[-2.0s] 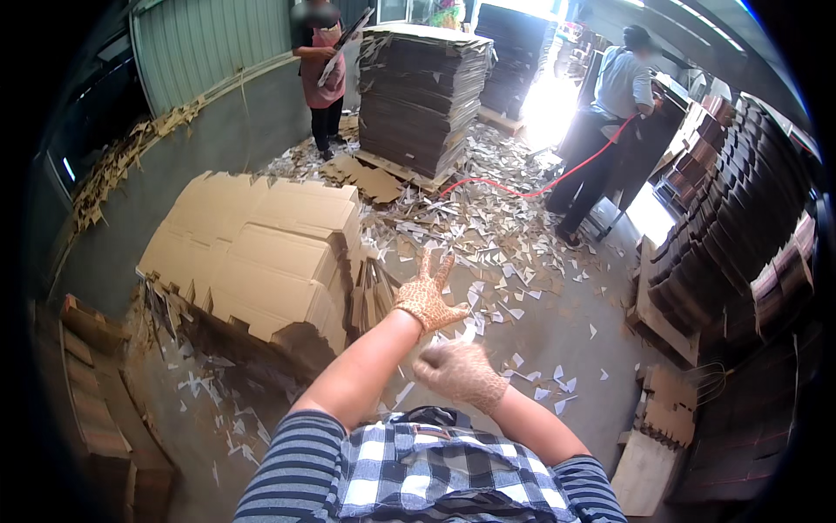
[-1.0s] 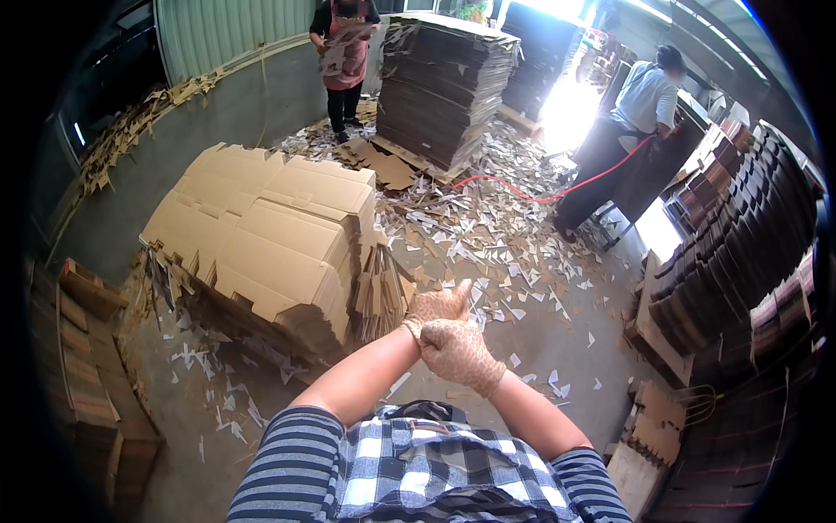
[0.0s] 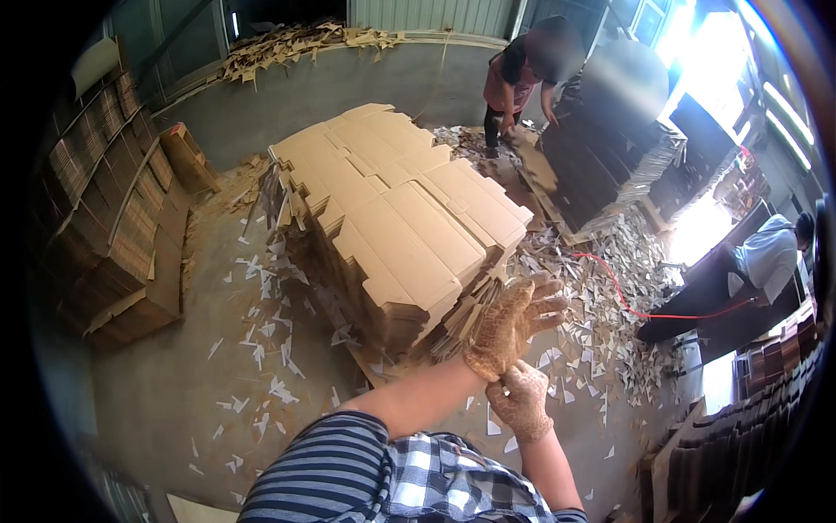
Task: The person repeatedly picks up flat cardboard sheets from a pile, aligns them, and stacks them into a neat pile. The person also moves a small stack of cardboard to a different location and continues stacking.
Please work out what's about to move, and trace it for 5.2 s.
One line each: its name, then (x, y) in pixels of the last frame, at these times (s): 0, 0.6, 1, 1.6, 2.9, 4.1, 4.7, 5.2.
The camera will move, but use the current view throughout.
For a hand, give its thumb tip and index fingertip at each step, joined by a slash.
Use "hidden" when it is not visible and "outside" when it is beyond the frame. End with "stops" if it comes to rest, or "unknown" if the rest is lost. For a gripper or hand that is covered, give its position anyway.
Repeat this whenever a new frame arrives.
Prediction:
bundle of die-cut cardboard sheets: (425, 166) (425, 166) (425, 166) (451, 179) (425, 163) (434, 159) (435, 156) (433, 165)
left hand: (526, 288)/(547, 274) (431, 197)/(421, 189) (417, 216)/(391, 197) (397, 234)/(378, 208) (419, 217)/(393, 200) (418, 185)/(397, 172) unknown
right hand: (491, 382)/(498, 383) (497, 264)/(496, 260) (475, 183)/(481, 185) (483, 183)/(487, 190) (487, 182)/(479, 187) (493, 177)/(488, 182) (487, 169)/(485, 171) (491, 185)/(491, 188)

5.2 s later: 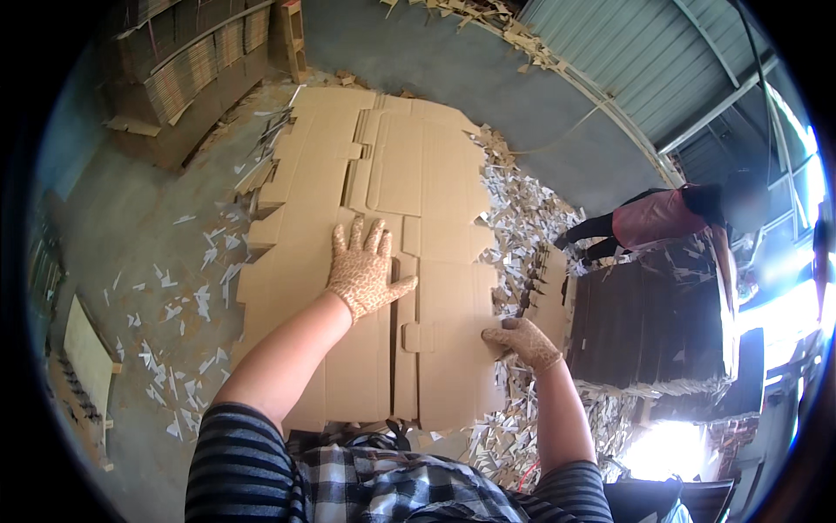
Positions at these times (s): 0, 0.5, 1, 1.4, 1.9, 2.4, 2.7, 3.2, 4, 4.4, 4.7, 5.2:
bundle of die-cut cardboard sheets: (452, 248) (443, 228) (450, 218) (454, 222) (448, 211) (457, 202) (491, 235) (462, 242) (502, 216) (568, 232) (546, 228) (398, 203)
left hand: (412, 281)/(385, 231) (413, 281)/(383, 231) (413, 282)/(384, 232) (418, 281)/(391, 231) (407, 285)/(384, 233) (415, 279)/(390, 233) (418, 279)/(393, 233) (418, 161)/(419, 134) (397, 153)/(394, 138) (400, 133)/(398, 116) (345, 115)/(342, 97) (218, 244)/(225, 241)
right hand: (487, 337)/(490, 332) (474, 229)/(482, 236) (479, 204)/(487, 208) (486, 223)/(488, 221) (472, 195)/(491, 194) (490, 181)/(498, 181) (509, 240)/(510, 230) (488, 247)/(488, 247) (536, 226)/(540, 218) (612, 265)/(606, 253) (603, 257)/(593, 236) (446, 189)/(439, 178)

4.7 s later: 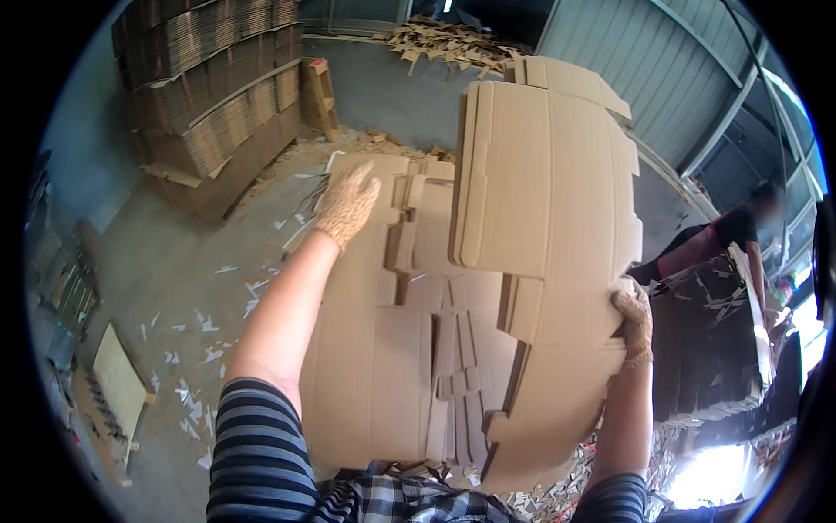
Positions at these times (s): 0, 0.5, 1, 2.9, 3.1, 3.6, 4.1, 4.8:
bundle of die-cut cardboard sheets: (566, 275) (431, 262) (343, 290) (329, 288) stops
left hand: (377, 185)/(372, 167) (266, 301)/(272, 298) (323, 346)/(296, 315) (431, 306)/(420, 279) stops
right hand: (618, 294)/(610, 276) (472, 248)/(465, 238) (366, 285)/(368, 273) (496, 296)/(500, 299) (503, 283)/(501, 289) (508, 274)/(506, 271) (508, 272)/(500, 273) (494, 259)/(501, 254)

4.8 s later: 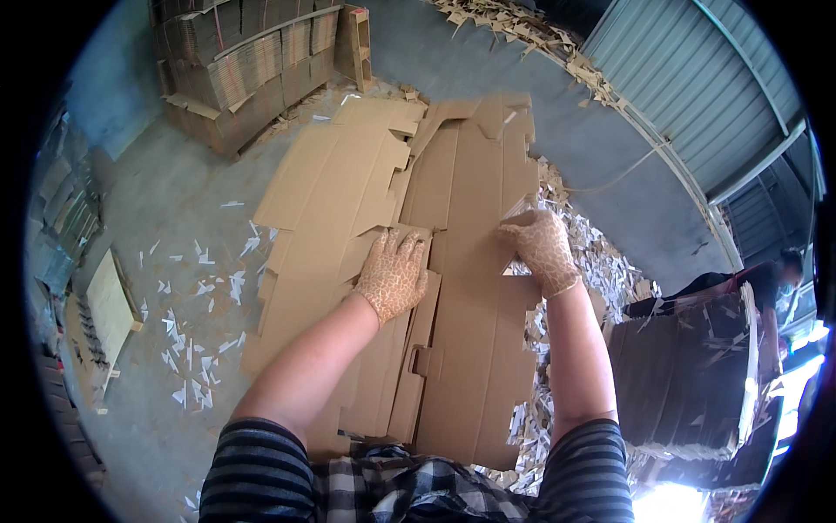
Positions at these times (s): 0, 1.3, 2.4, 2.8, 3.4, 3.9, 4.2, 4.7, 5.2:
bundle of die-cut cardboard sheets: (470, 246) (483, 259) (605, 283) (598, 210) (295, 261) (319, 241) stops
bundle of die-cut cardboard sheets: hidden hidden (456, 273) (456, 273) (456, 273) (456, 273) (456, 273) (464, 278) (475, 272)
left hand: (421, 274)/(416, 242) (416, 276)/(415, 245) (418, 276)/(419, 243) (378, 219)/(384, 189) (222, 308)/(244, 299) (272, 302)/(255, 259) (407, 295)/(412, 263) (406, 274)/(412, 238) (424, 299)/(419, 243)
right hand: (499, 234)/(508, 231) (518, 262)/(510, 259) (642, 298)/(641, 286) (664, 221)/(639, 196) (350, 256)/(333, 234) (461, 264)/(472, 263) (484, 303)/(496, 306) (487, 302)/(492, 303) (486, 298)/(483, 303)

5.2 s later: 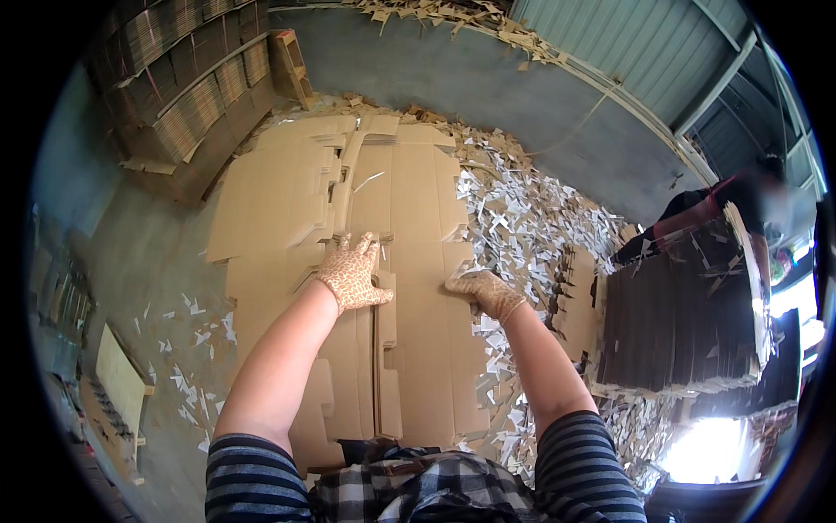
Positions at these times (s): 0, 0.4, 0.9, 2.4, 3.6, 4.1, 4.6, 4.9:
bundle of die-cut cardboard sheets: (425, 259) (424, 262) (424, 269) (427, 262) (446, 261) (528, 279) (617, 303) (613, 282)
left hand: (387, 297)/(372, 244) (380, 298)/(369, 242) (385, 298)/(372, 242) (381, 300)/(368, 241) (387, 299)/(372, 242) (387, 301)/(372, 243) (485, 263)/(490, 290) (493, 181)/(526, 205)
right hand: (446, 281)/(448, 286) (430, 284)/(447, 283) (457, 292)/(457, 294) (435, 266)/(439, 258) (484, 293)/(484, 286) (567, 275)/(572, 266) (667, 255)/(662, 242) (705, 246)/(698, 243)

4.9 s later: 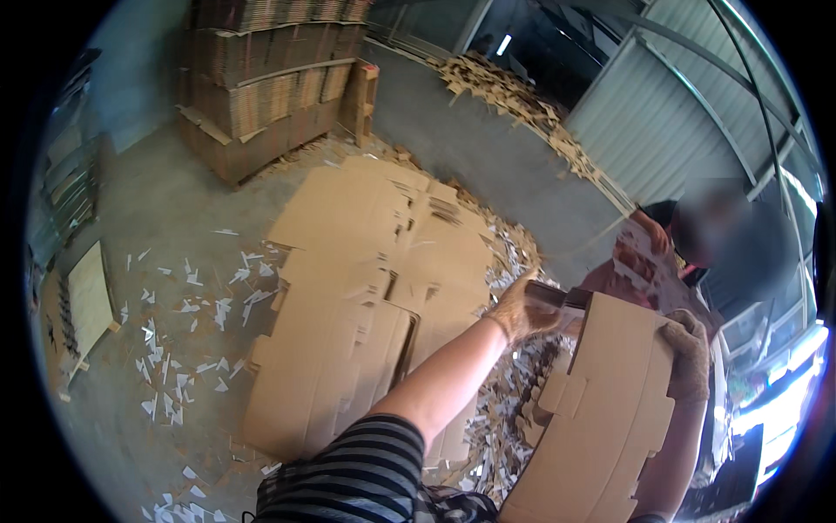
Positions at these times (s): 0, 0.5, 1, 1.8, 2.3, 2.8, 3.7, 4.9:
bundle of die-cut cardboard sheets: (604, 346) (436, 246) (340, 282) (350, 268) stops
bundle of die-cut cardboard sheets: (448, 290) (448, 290) (448, 290) (448, 290) (448, 290) (465, 298) (464, 301) (472, 318)
left hand: (531, 266)/(547, 290) (382, 129)/(361, 115) (275, 211)/(260, 214) (307, 220)/(282, 188) (432, 291)/(423, 270) stops
right hand: (668, 327)/(664, 327) (488, 250)/(488, 244) (380, 316)/(393, 313) (465, 329)/(476, 320) (462, 351)/(473, 344) (469, 341)/(465, 345) (476, 343)/(474, 348) (493, 359)/(490, 360)

